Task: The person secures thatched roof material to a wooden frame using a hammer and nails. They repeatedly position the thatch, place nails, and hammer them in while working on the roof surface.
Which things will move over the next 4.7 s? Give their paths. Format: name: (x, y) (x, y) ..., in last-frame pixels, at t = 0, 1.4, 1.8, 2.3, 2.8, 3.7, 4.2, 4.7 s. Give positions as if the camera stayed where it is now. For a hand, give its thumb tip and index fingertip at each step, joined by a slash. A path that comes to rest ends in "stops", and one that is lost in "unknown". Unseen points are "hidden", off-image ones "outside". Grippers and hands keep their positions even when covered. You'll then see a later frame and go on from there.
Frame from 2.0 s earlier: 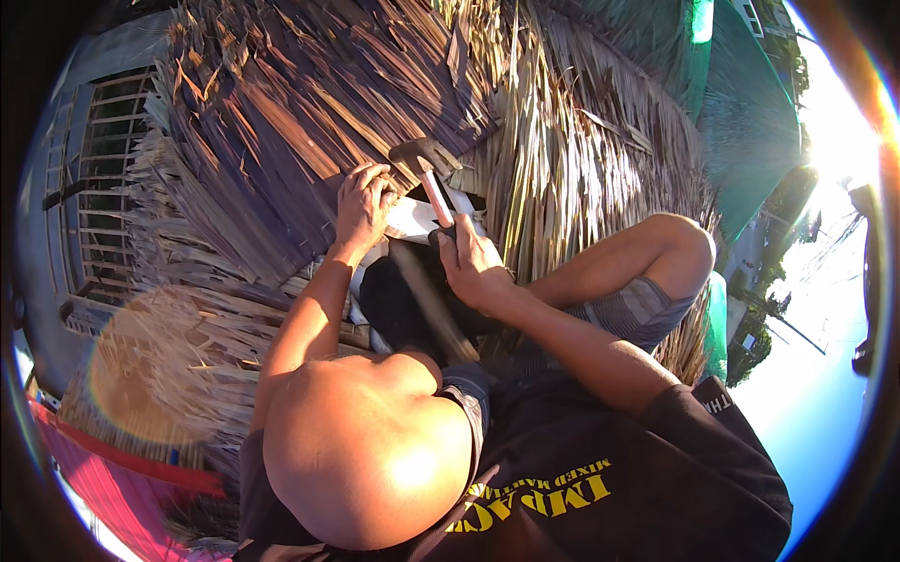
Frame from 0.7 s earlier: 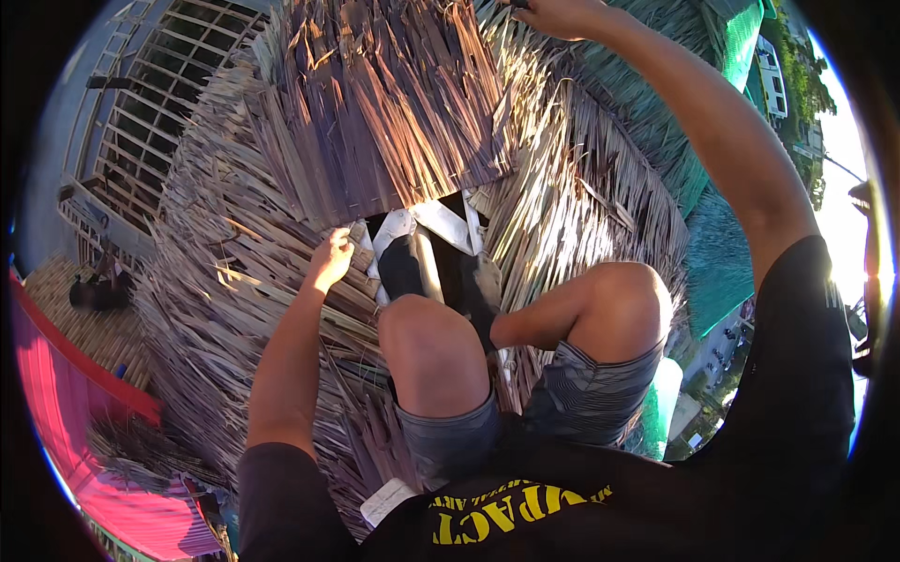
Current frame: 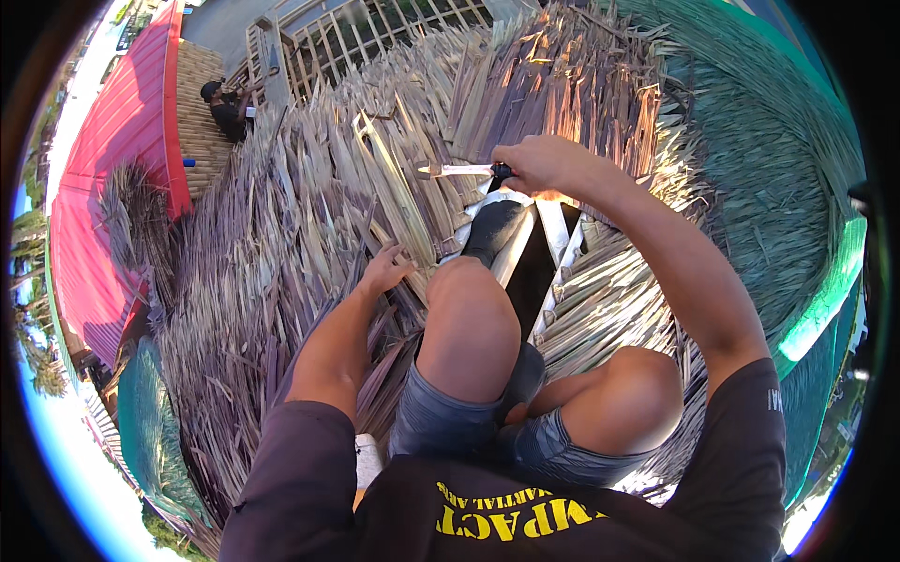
claw hammer with white and black handle: (475, 170) (305, 375) (305, 408) (267, 310) (426, 71) (279, 295) (359, 147) (568, 105)
brown palm thatch panel: hidden (297, 464) (299, 471) (92, 346) (256, 121) (230, 342) (293, 215) (524, 53)
left hand: (412, 270)/(399, 242) (333, 470)/(326, 478) (316, 495)/(304, 498) (84, 384)/(70, 378) (174, 191)/(182, 171) (362, 455)/(361, 446) (271, 342)/(282, 339) (501, 123)/(514, 134)
right hand: (510, 185)/(512, 167) (337, 355)/(312, 341) (330, 384)/(312, 370) (315, 288)/(287, 263) (375, 116)/(396, 91) (269, 324)/(265, 303) (320, 204)/(333, 189) (518, 142)/(521, 126)

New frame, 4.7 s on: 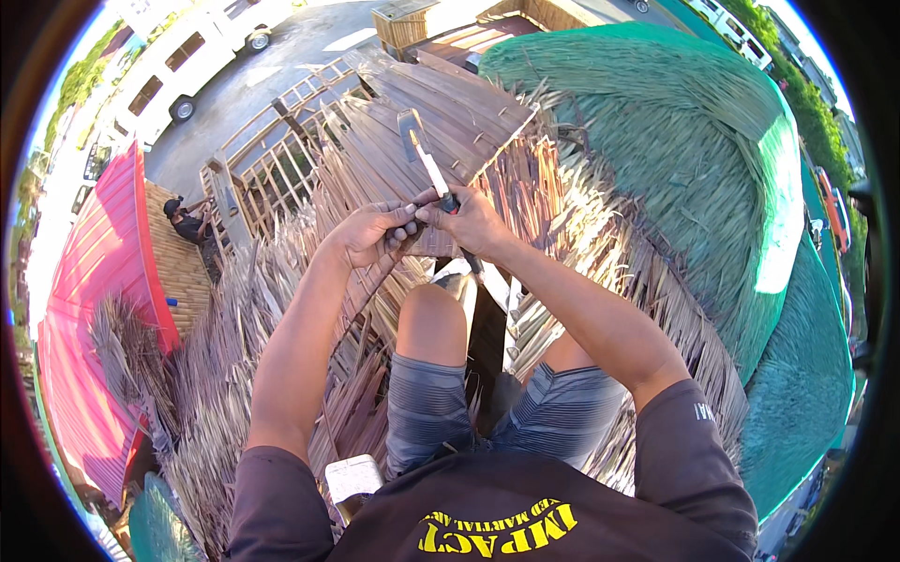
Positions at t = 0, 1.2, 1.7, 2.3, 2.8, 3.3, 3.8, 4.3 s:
claw hammer with white and black handle: (439, 183) (538, 243) (549, 243) (558, 290) (528, 295) (533, 301) (534, 285) (534, 276)
brown palm thatch panel: (408, 162) (498, 223) (500, 219) (487, 234) (485, 233) (493, 231) (489, 236) (484, 238)
left hand: (407, 207)/(418, 212) (506, 239)/(501, 238) (480, 268)/(480, 268) (462, 258)/(460, 258) (460, 265)/(460, 263) (512, 275)/(511, 269) (514, 276)/(511, 274) (505, 279)/(511, 269)
right hand: (417, 213)/(418, 205) (515, 245)/(516, 246) (529, 240)/(531, 241) (546, 293)/(551, 302) (522, 301)/(524, 310) (527, 310)/(531, 321) (526, 297)/(534, 302) (526, 293)/(534, 295)

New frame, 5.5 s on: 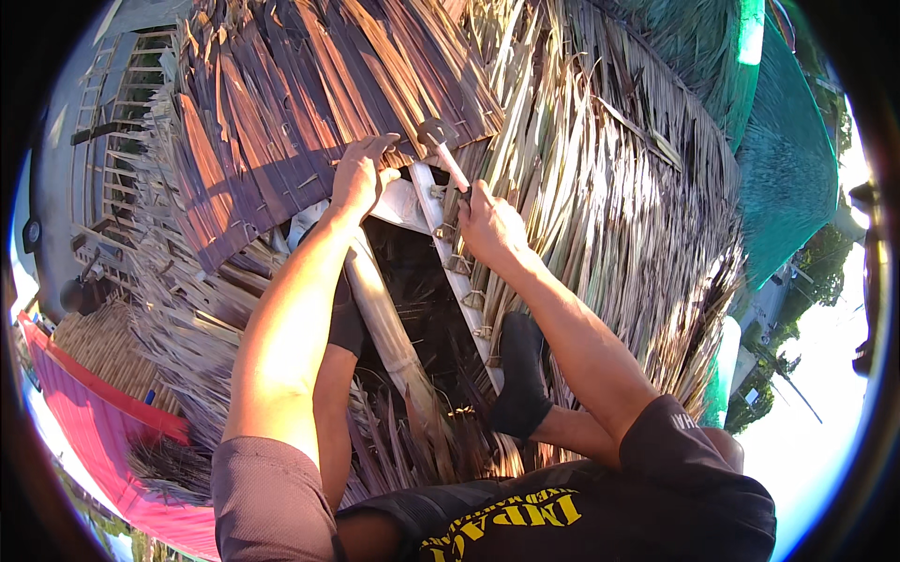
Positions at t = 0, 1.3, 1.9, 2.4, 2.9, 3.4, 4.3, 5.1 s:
claw hammer with white and black handle: (454, 170) (401, 203) (389, 188) (369, 171) outside outside outside hidden
left hand: (396, 171)/(397, 136) (330, 179)/(326, 173) (336, 181)/(333, 169) (275, 226)/(286, 208) outside (416, 531)/(403, 523) outside outside/(190, 551)
right hand: (461, 207)/(476, 201) (397, 231)/(415, 224) (386, 223)/(403, 215) (390, 212)/(408, 201) outside outside outside outside

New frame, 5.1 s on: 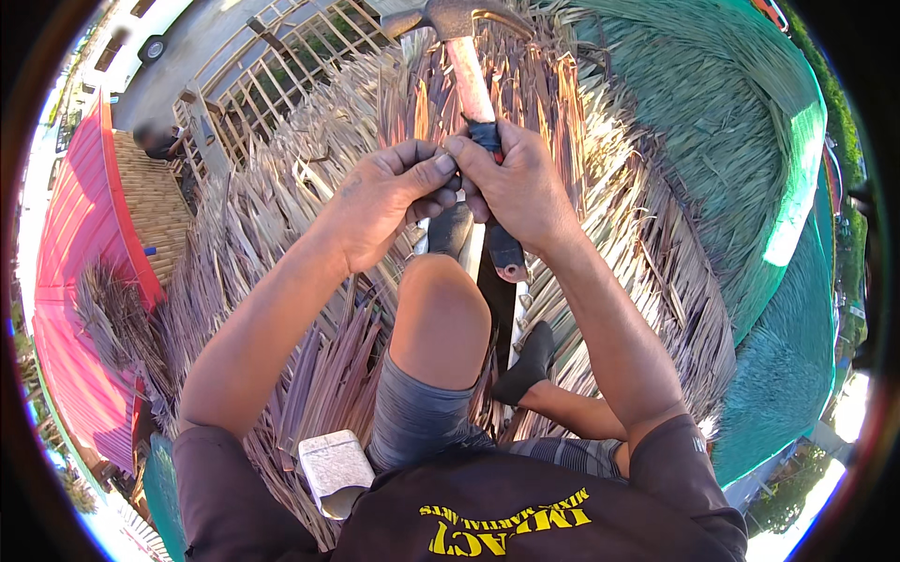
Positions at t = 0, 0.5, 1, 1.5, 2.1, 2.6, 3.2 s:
claw hammer with white and black handle: (478, 110) (470, 181) (477, 201) (463, 196) (446, 192) (444, 187) (441, 174)
small metal nails: (449, 166) (384, 178) (391, 189) (421, 179) (422, 191) hidden hidden
left hand: (445, 161)/(455, 168) (388, 175)/(387, 173) (394, 184)/(393, 182) (420, 184)/(420, 177) (426, 195)/(425, 187) (418, 200)/(421, 179) (417, 201)/(415, 174)
right hand: (451, 145)/(456, 165) (471, 202)/(482, 202) (480, 221)/(490, 221) (472, 217)/(481, 210) (455, 211)/(462, 205) (456, 207)/(464, 200) (454, 198)/(459, 188)

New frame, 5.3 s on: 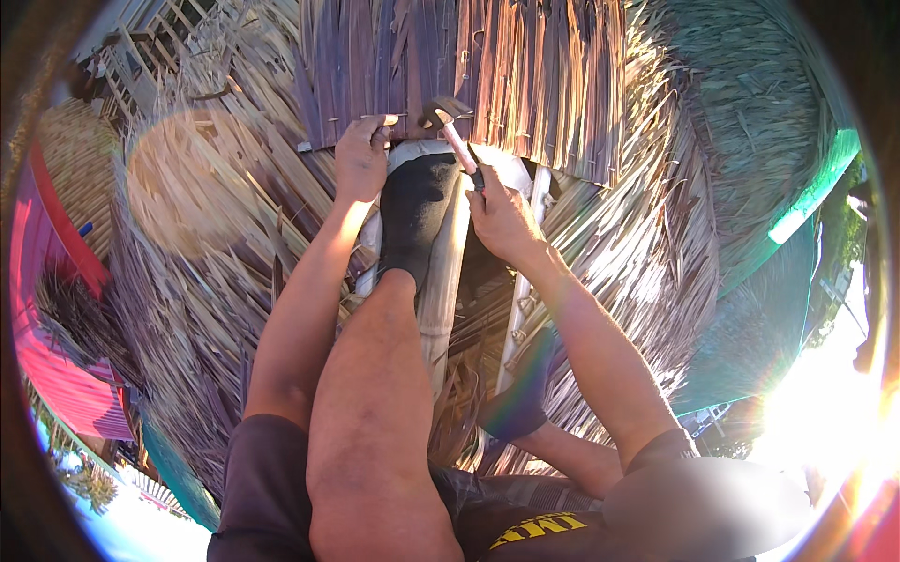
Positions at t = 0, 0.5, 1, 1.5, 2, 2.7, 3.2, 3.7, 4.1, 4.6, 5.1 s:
claw hammer with white and black handle: (461, 150) (460, 147) (447, 148) (456, 124) (451, 144) (430, 117) (205, 553) outside outside outside outside
brown palm thatch panel: hidden hidden hidden hidden hidden hidden (291, 502) (291, 502) (307, 542) (310, 559) outside
left hand: (386, 127)/(390, 117) (402, 126)/(402, 119) (408, 132)/(404, 123) (390, 155)/(390, 131) (390, 165)/(392, 137) (339, 199)/(330, 164) (259, 475)/(257, 472) (307, 469)/(304, 463) (331, 482)/(322, 479) (328, 503)/(317, 500) unknown
right hand: (472, 193)/(479, 174) (469, 186)/(477, 171) (468, 186)/(476, 170) (471, 180)/(482, 152) (461, 175)/(470, 146) (446, 167)/(456, 152) outside/(195, 561) outside/(231, 560) outside outside outside

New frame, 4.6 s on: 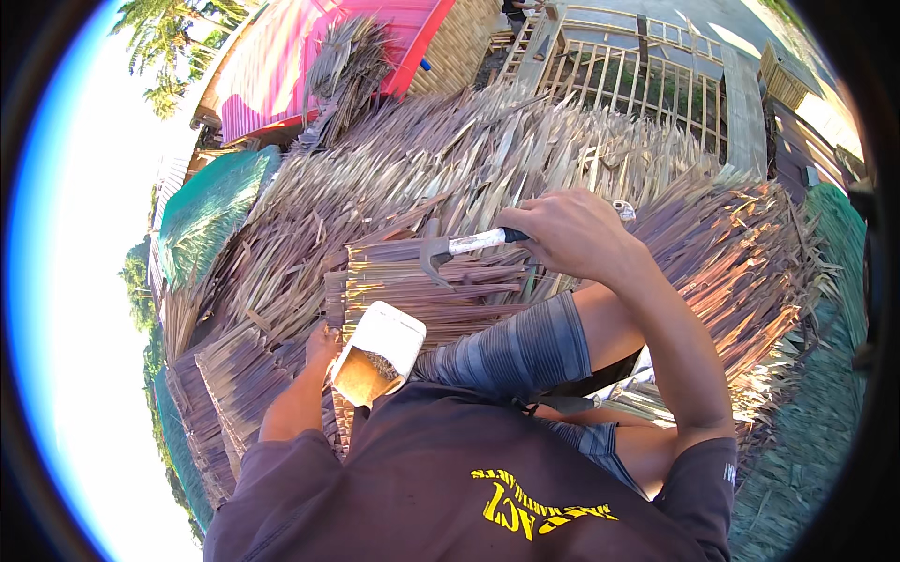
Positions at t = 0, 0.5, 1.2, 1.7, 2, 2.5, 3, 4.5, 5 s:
claw hammer with white and black handle: (482, 240) (406, 192) (765, 248) (550, 226) (481, 231) (513, 228) (499, 300) (703, 448) (711, 399)
brown palm thatch panel: (337, 302) (208, 192) (747, 148) (493, 140) (428, 193) (487, 204) (550, 244) (710, 323) (732, 297)
left hand: (329, 331)/(322, 322) (227, 135)/(231, 121) (674, 16)/(670, 19) (344, 314)/(351, 315) (380, 339)/(386, 338) (352, 301)/(356, 304) (474, 257)/(483, 263) (617, 362)/(633, 348) (696, 278)/(701, 274)
right hand: (528, 242)/(519, 226) (450, 189)/(436, 162) (750, 213)/(756, 214) (521, 207)/(526, 202) (454, 221)/(460, 217) (470, 229)/(481, 228) (465, 288)/(494, 278) (686, 416)/(681, 413) (705, 381)/(695, 382)

